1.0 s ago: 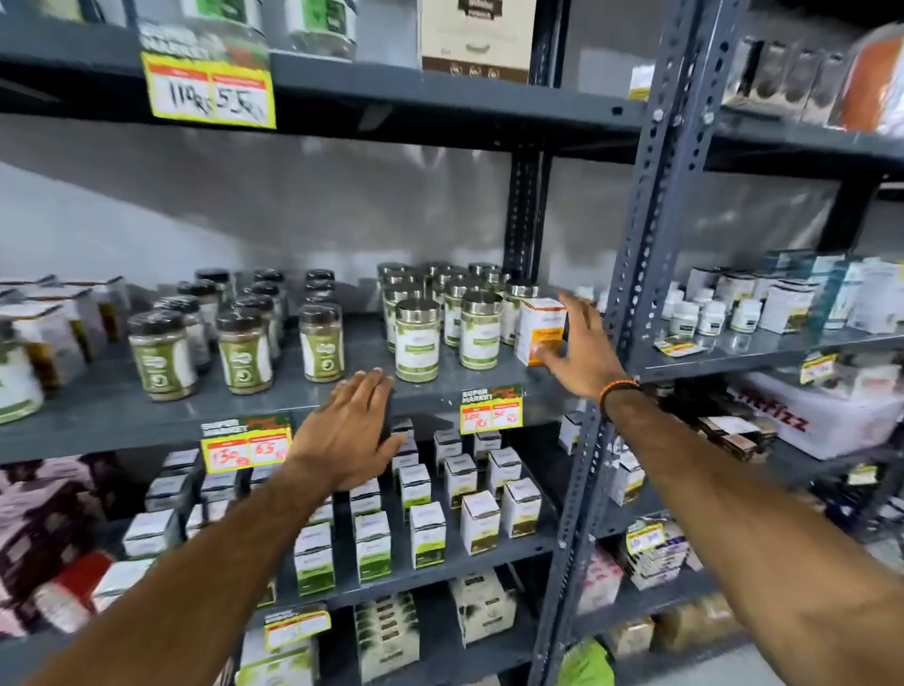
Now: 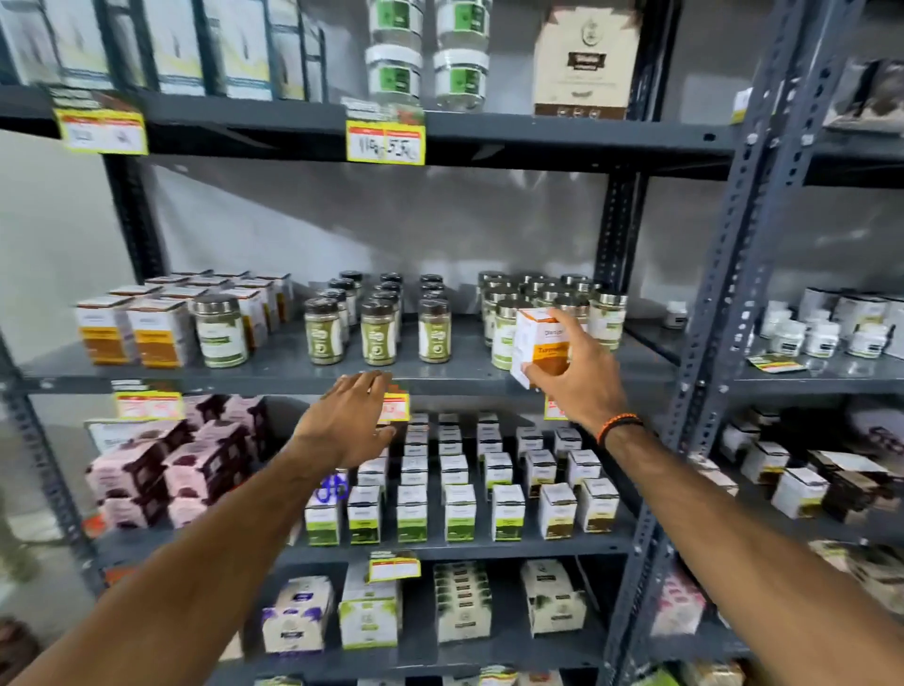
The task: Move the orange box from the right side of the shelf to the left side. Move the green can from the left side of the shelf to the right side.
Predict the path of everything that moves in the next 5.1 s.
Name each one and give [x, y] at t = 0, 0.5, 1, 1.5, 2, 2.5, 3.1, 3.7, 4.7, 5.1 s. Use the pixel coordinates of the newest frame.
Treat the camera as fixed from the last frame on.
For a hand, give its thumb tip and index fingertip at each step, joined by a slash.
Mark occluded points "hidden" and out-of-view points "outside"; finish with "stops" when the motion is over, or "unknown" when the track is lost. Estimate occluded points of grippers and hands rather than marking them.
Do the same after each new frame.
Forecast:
orange and white turmeric box: [541, 347] [293, 353] [265, 340] stops
green can with silver lid and white label: [220, 331] [220, 331] [220, 331] [220, 331] [225, 332] [202, 307] [469, 364] [645, 345] [627, 335] [627, 334]
left hand: [394, 429]/[386, 373] [99, 427]/[89, 372] [93, 401]/[82, 353] [101, 405]/[88, 350] [104, 405]/[85, 349] [104, 408]/[88, 353] [266, 425]/[239, 392] [514, 403]/[484, 361] [504, 401]/[484, 359] [505, 405]/[483, 363]
right hand: [525, 366]/[551, 310] [261, 372]/[295, 317] [229, 357]/[267, 305] [210, 339]/[246, 284] [198, 327]/[229, 298] [178, 299]/[212, 264] [460, 360]/[471, 319] [636, 342]/[651, 313] [609, 364]/[632, 350] [611, 363]/[635, 351]

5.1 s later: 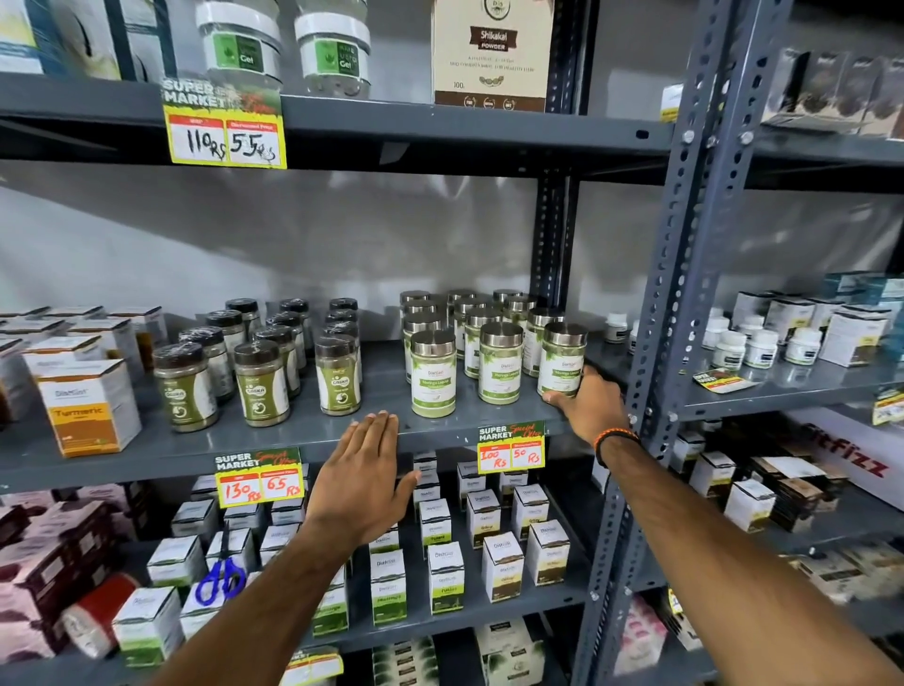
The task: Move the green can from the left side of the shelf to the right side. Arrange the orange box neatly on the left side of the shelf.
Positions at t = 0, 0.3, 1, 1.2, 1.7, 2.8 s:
orange and white turmeric box: [89, 407] [89, 407] [89, 407] [89, 407] [91, 405] [63, 404]
left hand: [418, 468]/[391, 412] [422, 471]/[391, 410] [103, 551]/[62, 478] outside outside outside
right hand: [545, 397]/[571, 379] [545, 395]/[572, 379] [347, 433]/[370, 384] [134, 452]/[162, 393] [30, 424]/[84, 358] outside/[44, 422]

